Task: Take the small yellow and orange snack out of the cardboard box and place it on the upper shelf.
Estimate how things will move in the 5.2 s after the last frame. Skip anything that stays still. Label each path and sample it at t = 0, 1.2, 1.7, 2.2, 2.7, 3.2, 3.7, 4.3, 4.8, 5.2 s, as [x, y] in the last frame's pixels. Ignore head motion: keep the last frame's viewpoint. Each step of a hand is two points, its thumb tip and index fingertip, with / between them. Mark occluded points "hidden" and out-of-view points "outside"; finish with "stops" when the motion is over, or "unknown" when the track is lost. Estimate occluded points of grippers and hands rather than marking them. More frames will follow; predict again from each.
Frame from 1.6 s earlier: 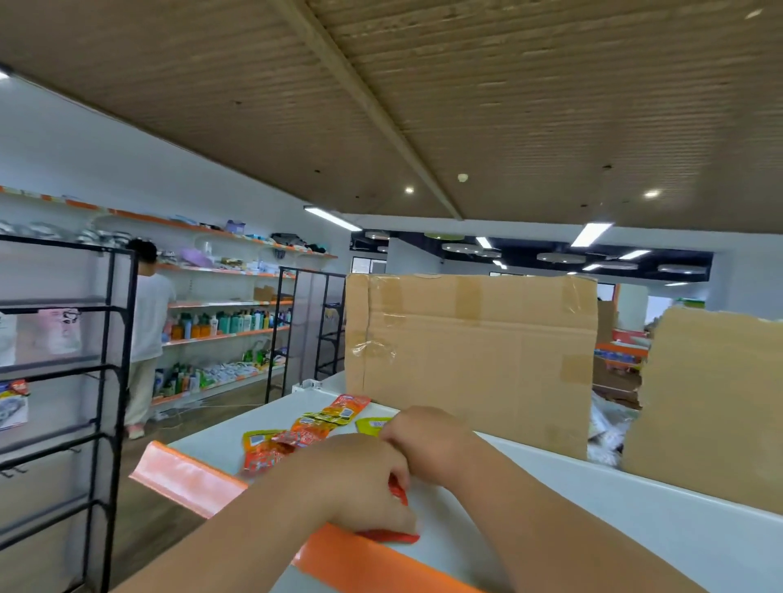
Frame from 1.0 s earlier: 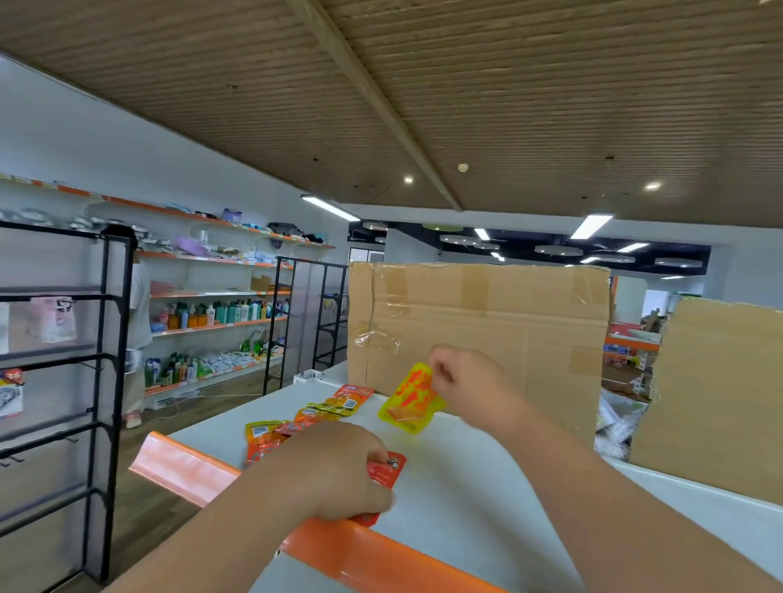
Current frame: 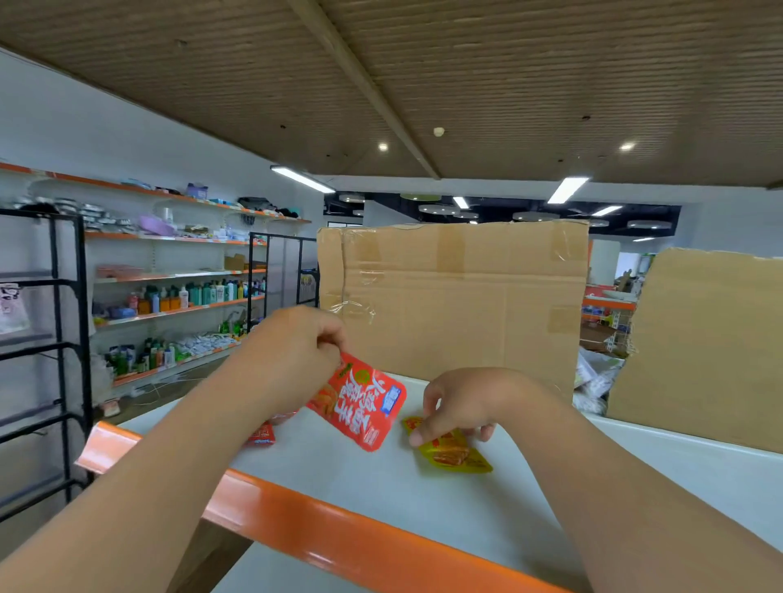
yellow tofu snack packet: [450, 450] [483, 432] [549, 395] outside outside outside outside outside outside outside
red-orange konjac snack packet: [357, 400] [394, 437] [463, 398] [782, 418] outside outside outside outside outside outside
left hand: [324, 346]/[345, 363] [399, 455]/[401, 418] [461, 422]/[457, 392] outside/[769, 409] outside outside outside outside outside outside
right hand: [411, 443]/[437, 424] [451, 438]/[447, 407] [521, 394]/[509, 358] outside outside outside outside outside outside outside

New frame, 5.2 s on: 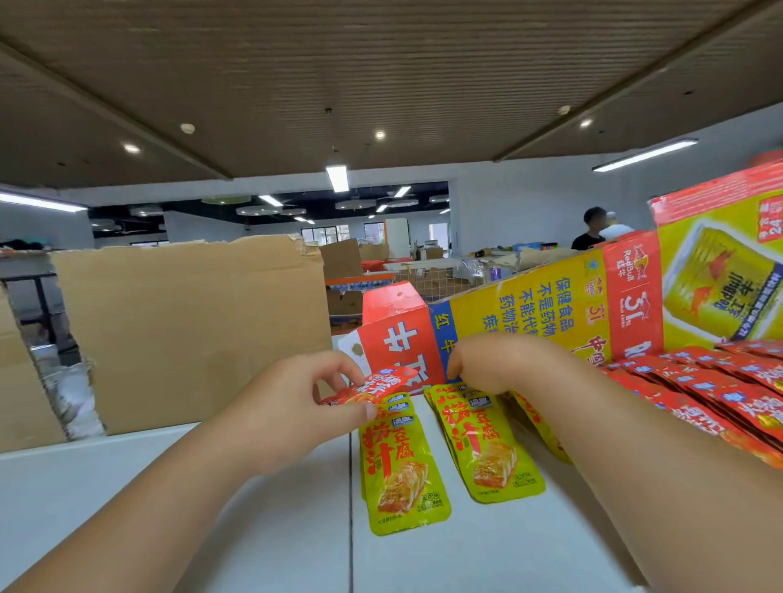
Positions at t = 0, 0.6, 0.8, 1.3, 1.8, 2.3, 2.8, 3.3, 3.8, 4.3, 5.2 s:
red-orange konjac snack packet: [372, 388] [370, 386] [367, 387] [366, 386] [369, 387] [346, 363] [393, 368] [460, 339] [557, 373] outside outside
left hand: [377, 403]/[364, 385] [371, 399]/[361, 384] [371, 400]/[360, 385] [373, 404]/[359, 385] [376, 401]/[363, 380] [370, 386]/[342, 356] [373, 392]/[391, 370] [392, 387]/[399, 346] [430, 428]/[441, 383] [735, 392]/[730, 354] [747, 380]/[747, 372]
right hand: [481, 364]/[467, 374] [474, 367]/[462, 376] [463, 370]/[456, 379] [453, 377]/[459, 388] [452, 373]/[456, 381] [386, 369]/[378, 387] [381, 392]/[396, 369] [450, 357]/[460, 343] [539, 400]/[557, 361] outside outside

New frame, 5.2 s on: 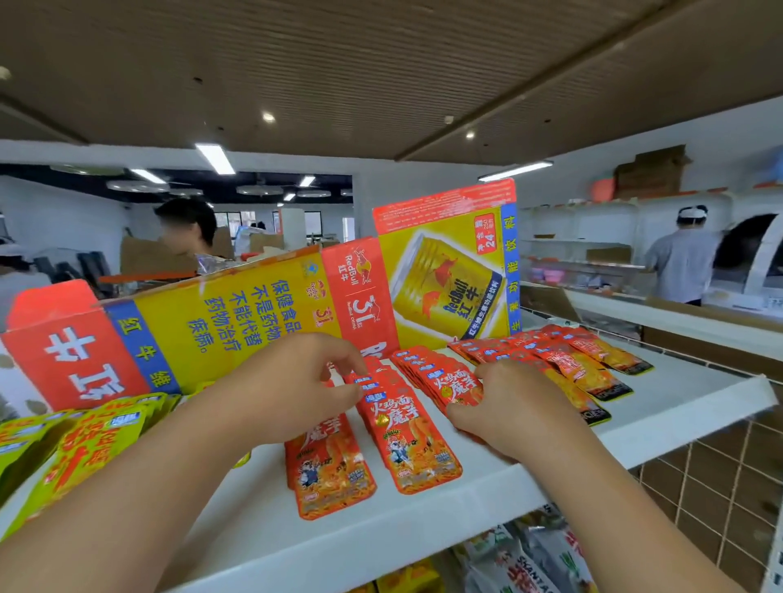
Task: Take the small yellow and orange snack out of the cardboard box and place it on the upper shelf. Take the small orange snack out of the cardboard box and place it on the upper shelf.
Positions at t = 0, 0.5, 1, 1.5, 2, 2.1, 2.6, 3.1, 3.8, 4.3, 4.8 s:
left hand: [361, 383]/[367, 375] [360, 382]/[366, 373] [374, 400]/[380, 377] [386, 431]/[407, 392] outside outside unknown
right hand: [451, 406]/[485, 409] [448, 400]/[478, 384] [445, 386]/[459, 341] [459, 378]/[460, 357] outside outside unknown

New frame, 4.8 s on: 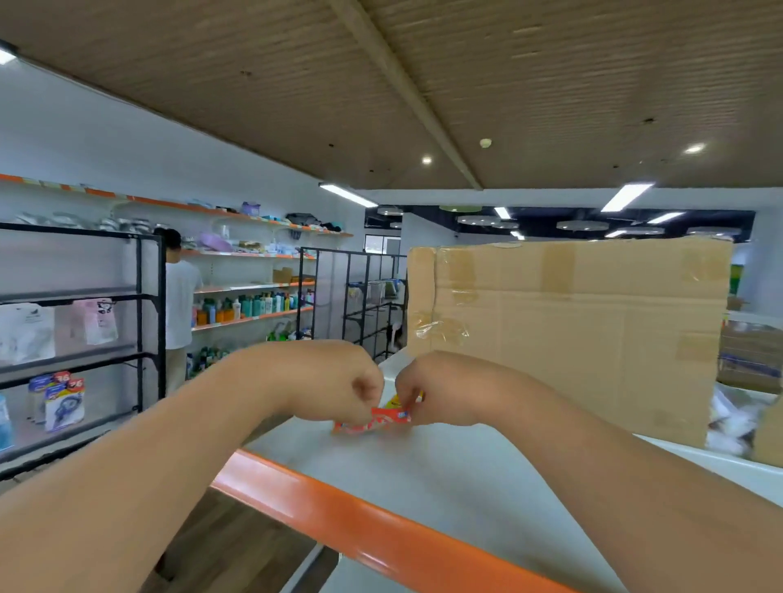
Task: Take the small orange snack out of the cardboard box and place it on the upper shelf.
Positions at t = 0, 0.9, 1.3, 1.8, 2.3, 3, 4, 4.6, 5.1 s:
orange Konchew snack packet: [355, 424] [461, 453] [457, 450] [490, 419] outside hidden hidden hidden hidden
orange Konchew snack packet: [391, 415] [585, 474] [581, 468] [597, 445] outside hidden hidden hidden hidden
left hand: [365, 415]/[361, 418] [492, 477]/[498, 437] [475, 464]/[499, 439] [493, 436]/[519, 408] outside unknown
right hand: [412, 413]/[409, 414] [543, 472]/[545, 438] [555, 476]/[549, 440] [573, 447]/[569, 414] outside unknown

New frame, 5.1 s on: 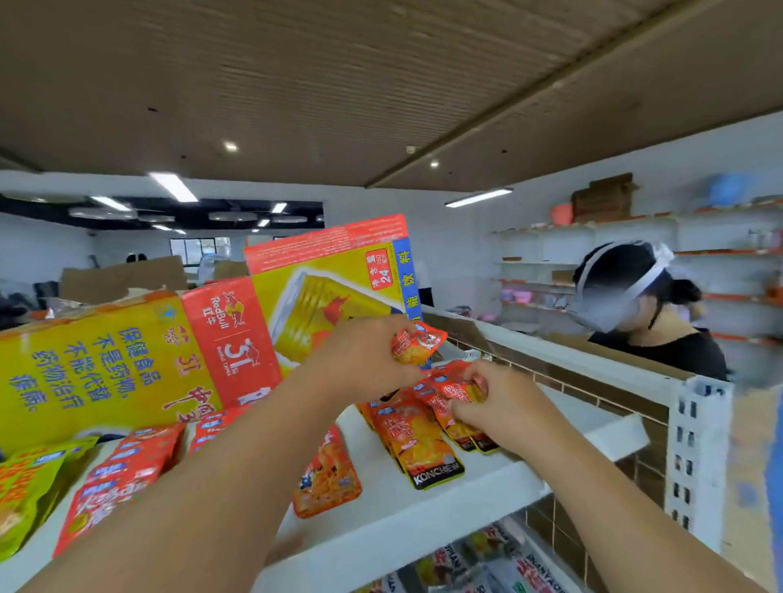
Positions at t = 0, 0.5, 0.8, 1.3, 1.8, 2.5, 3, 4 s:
orange Konchew snack packet: [412, 346] [416, 351] [423, 355] [423, 352] [453, 338] [497, 374] [496, 382] [500, 380]
orange Konchew snack packet: [465, 408] [456, 416] [460, 418] [464, 423] stops
left hand: [417, 365]/[422, 329] [408, 370]/[411, 329] [416, 374]/[416, 331] [419, 369]/[416, 327] [437, 362]/[438, 330] [432, 375]/[438, 342] [425, 382]/[437, 355] [417, 389]/[435, 366]
right hand: [446, 404]/[458, 382] [440, 419]/[457, 394] [436, 419]/[459, 394] [448, 385]/[455, 372] [432, 351]/[439, 340] [481, 382]/[499, 381] [483, 393]/[506, 388] [485, 384]/[503, 371]

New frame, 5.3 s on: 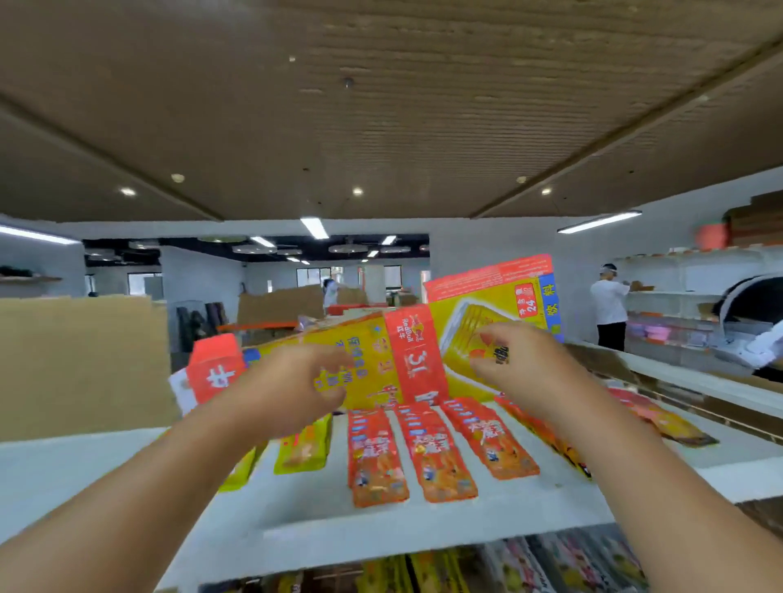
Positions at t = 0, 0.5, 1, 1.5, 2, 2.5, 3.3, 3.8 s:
left hand: [344, 386]/[356, 358] outside outside outside outside outside outside outside
right hand: [466, 360]/[472, 334] outside outside outside outside outside outside outside

